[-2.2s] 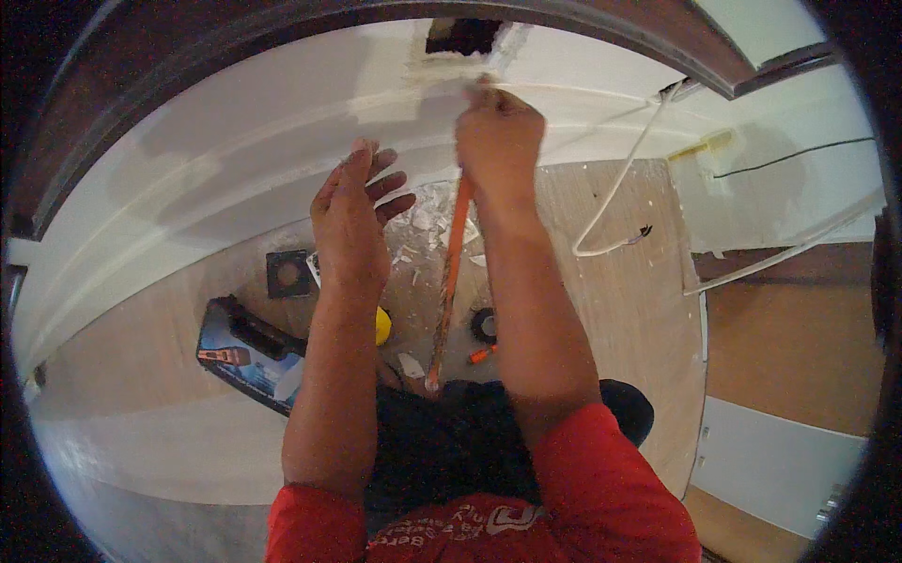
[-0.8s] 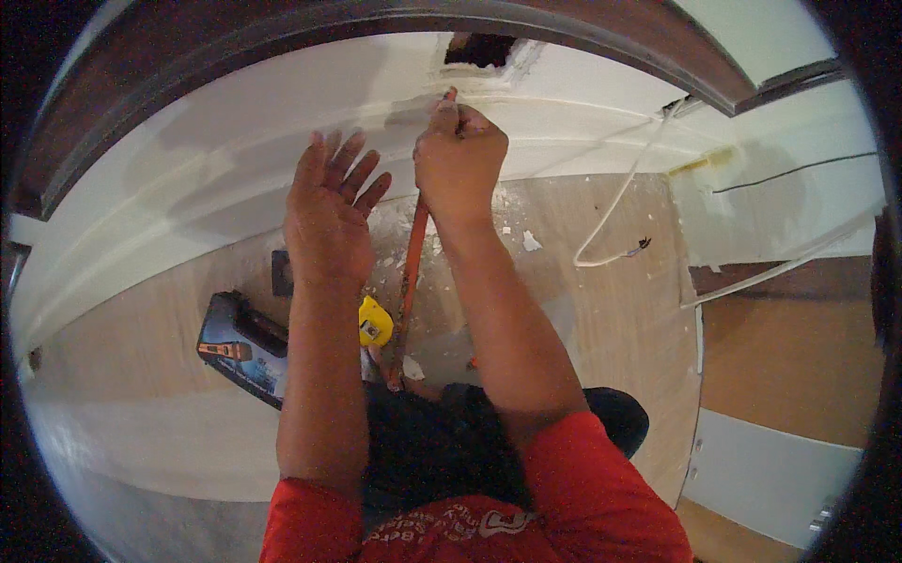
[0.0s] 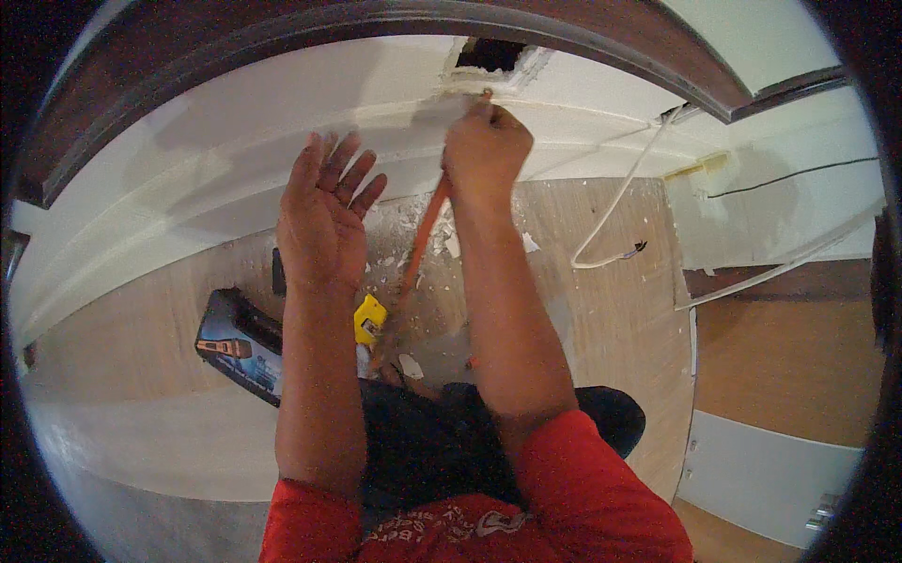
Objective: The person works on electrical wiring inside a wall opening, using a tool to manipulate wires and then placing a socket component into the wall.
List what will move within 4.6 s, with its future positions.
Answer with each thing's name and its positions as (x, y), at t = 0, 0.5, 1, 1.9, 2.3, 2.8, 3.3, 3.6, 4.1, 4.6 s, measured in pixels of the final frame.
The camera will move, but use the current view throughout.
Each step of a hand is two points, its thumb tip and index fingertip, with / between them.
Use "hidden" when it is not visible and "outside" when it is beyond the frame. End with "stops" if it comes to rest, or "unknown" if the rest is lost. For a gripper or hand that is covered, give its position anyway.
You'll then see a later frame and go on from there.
orange hacksaw blade: (424, 232) (403, 231) (402, 238) (410, 232) (418, 238) (422, 238) (430, 238) (419, 235) (443, 240) (416, 241)
left hand: (303, 150)/(330, 137) (276, 144)/(304, 134) (253, 146)/(281, 134) (247, 150)/(275, 137) (249, 149)/(275, 138) (256, 145)/(283, 137) (249, 152)/(278, 138) (245, 149)/(277, 137) (207, 169)/(270, 145) (206, 169)/(269, 144)
right hand: (477, 104)/(454, 124) (453, 105)/(437, 128) (442, 108)/(429, 129) (459, 105)/(442, 133) (458, 113)/(441, 133) (461, 108)/(442, 131) (463, 105)/(444, 125) (458, 105)/(444, 127) (451, 113)/(432, 131) (440, 106)/(422, 124)

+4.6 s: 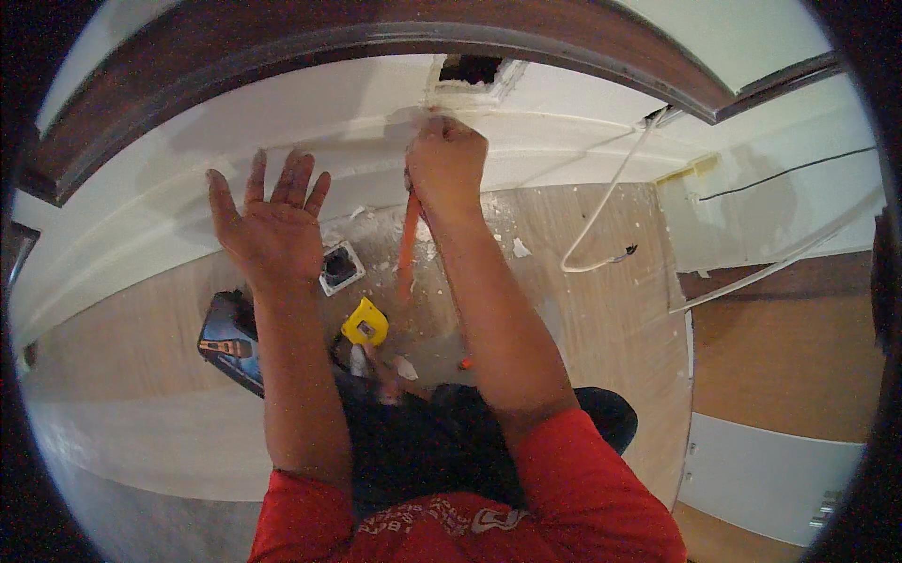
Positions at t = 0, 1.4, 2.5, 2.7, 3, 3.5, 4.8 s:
orange hacksaw blade: (407, 245) (438, 242) (423, 242) (425, 231) (426, 231) (394, 242) (404, 238)
right hand: (429, 117)/(413, 135) (459, 119)/(451, 132) (444, 117)/(432, 138) (485, 110)/(463, 129) (470, 110)/(452, 131) (437, 116)/(421, 137) (412, 121)/(405, 131)

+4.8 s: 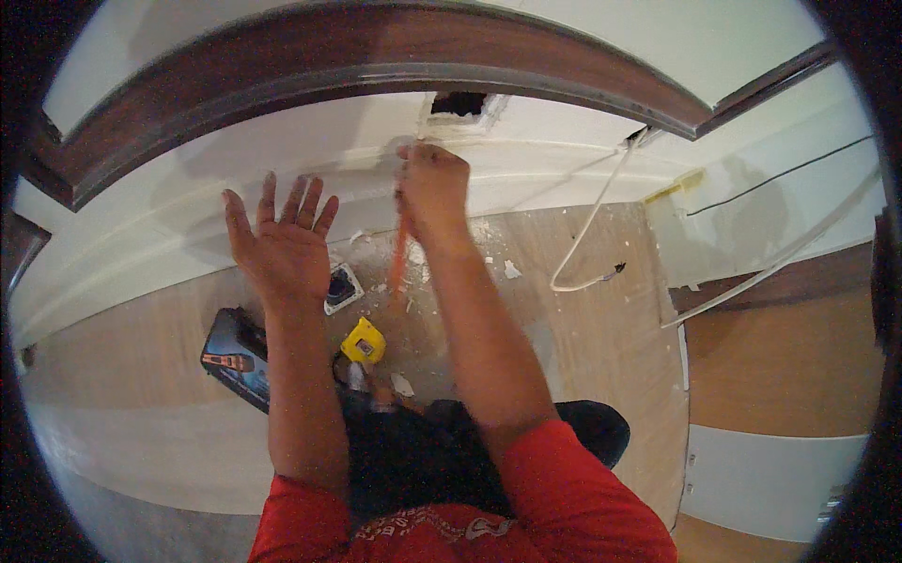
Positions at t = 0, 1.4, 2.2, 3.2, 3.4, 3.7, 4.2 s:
orange hacksaw blade: (399, 259) (475, 267) (584, 159) (576, 150) (573, 150) stops
left hand: (226, 196)/(280, 174) (236, 195)/(285, 173) (239, 193)/(286, 174) (241, 188)/(284, 173) (242, 192)/(284, 174) (246, 192)/(289, 172) (340, 196)/(355, 178)
right hand: (405, 149)/(400, 158) (454, 163)/(451, 161) (495, 140)/(490, 130) (481, 138)/(476, 126) (484, 138)/(481, 126) (483, 135)/(476, 123) (481, 135)/(464, 121)

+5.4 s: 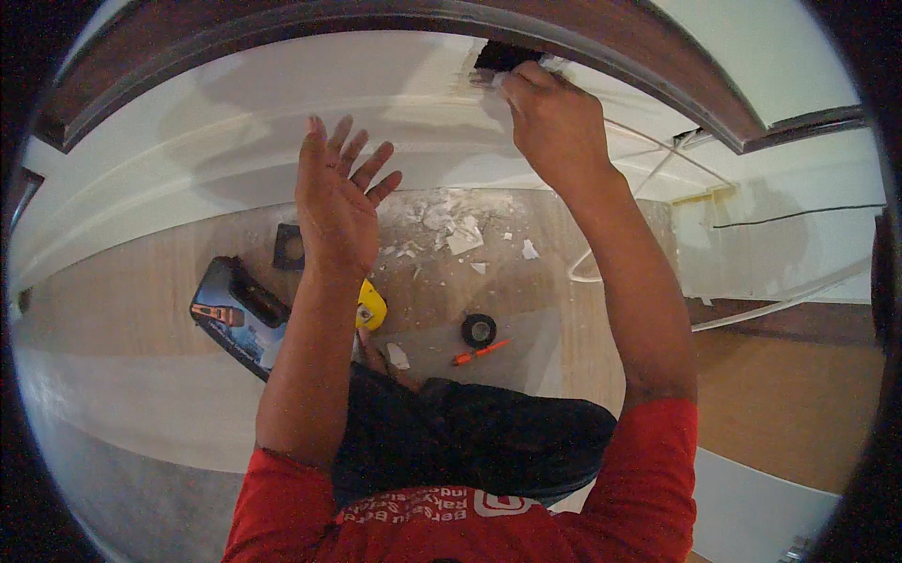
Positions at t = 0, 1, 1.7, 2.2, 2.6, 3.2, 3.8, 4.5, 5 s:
orange hacksaw blade: (623, 128) (608, 133) (579, 151) (582, 136) (628, 214) (586, 201) (482, 100) (466, 97) (470, 101)
left hand: (309, 129)/(347, 123) (310, 129)/(351, 123) (312, 129)/(358, 124) (310, 131)/(358, 123) (309, 130)/(359, 122) (311, 133)/(362, 125) stops
right hand: (521, 102)/(511, 91) (501, 107)/(501, 94) (484, 109)/(482, 93) (482, 107)/(483, 97) (511, 121)/(532, 118) (485, 121)/(488, 105) (496, 110)/(503, 104) (482, 109)/(483, 101) (483, 114)/(484, 106)

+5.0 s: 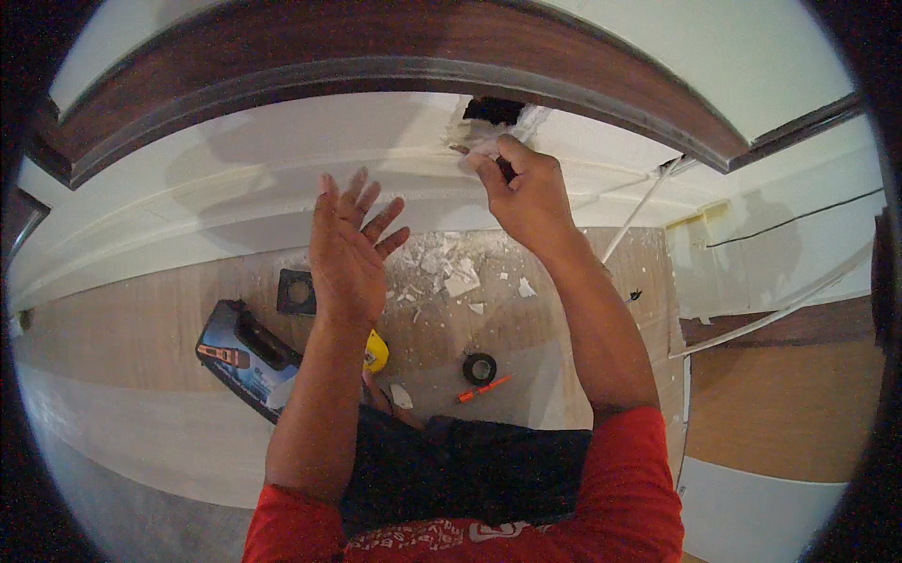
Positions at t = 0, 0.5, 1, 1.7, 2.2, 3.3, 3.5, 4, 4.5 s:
orange hacksaw blade: (462, 149) (508, 149) (470, 147) (522, 150) (522, 151) (467, 146) (499, 152) (502, 162) (488, 275)
left hand: (319, 186)/(364, 176) (306, 186)/(354, 172) (323, 185)/(370, 176) (309, 186)/(359, 172) (299, 185)/(352, 168) (294, 190)/(343, 173) (288, 185)/(340, 170) (273, 185)/(324, 166) (285, 180)/(340, 165)
right hand: (474, 162)/(476, 154) (514, 163)/(516, 159) (490, 158)/(495, 151) (527, 158)/(535, 157) (528, 162)/(534, 160) (492, 158)/(489, 149) (510, 160)/(513, 153) (506, 173)/(504, 180) (499, 154)/(487, 173)

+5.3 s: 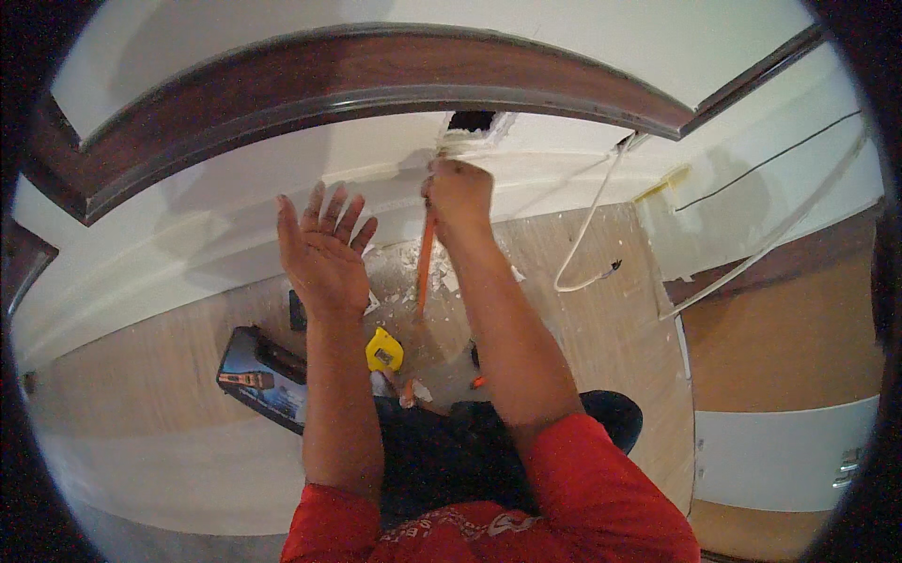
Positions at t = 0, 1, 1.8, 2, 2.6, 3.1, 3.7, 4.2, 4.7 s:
orange hacksaw blade: (424, 267) (433, 257) (426, 255) (432, 265) (466, 268) (478, 144) (583, 168) (563, 133) (560, 134)
left hand: (279, 205)/(322, 187) (293, 203)/(331, 185) (296, 202)/(334, 186) (300, 202)/(340, 186) (293, 206)/(335, 186) (298, 203)/(341, 183) (299, 201)/(345, 184) (305, 200)/(351, 183) (310, 200)/(353, 184)
right hand: (429, 163)/(421, 176) (464, 159)/(456, 172) (452, 163)/(440, 177) (448, 164)/(439, 177) (448, 165)/(439, 174) (481, 152)/(477, 146) (497, 153)/(498, 151) (490, 150)/(477, 141) (485, 162)/(479, 153)

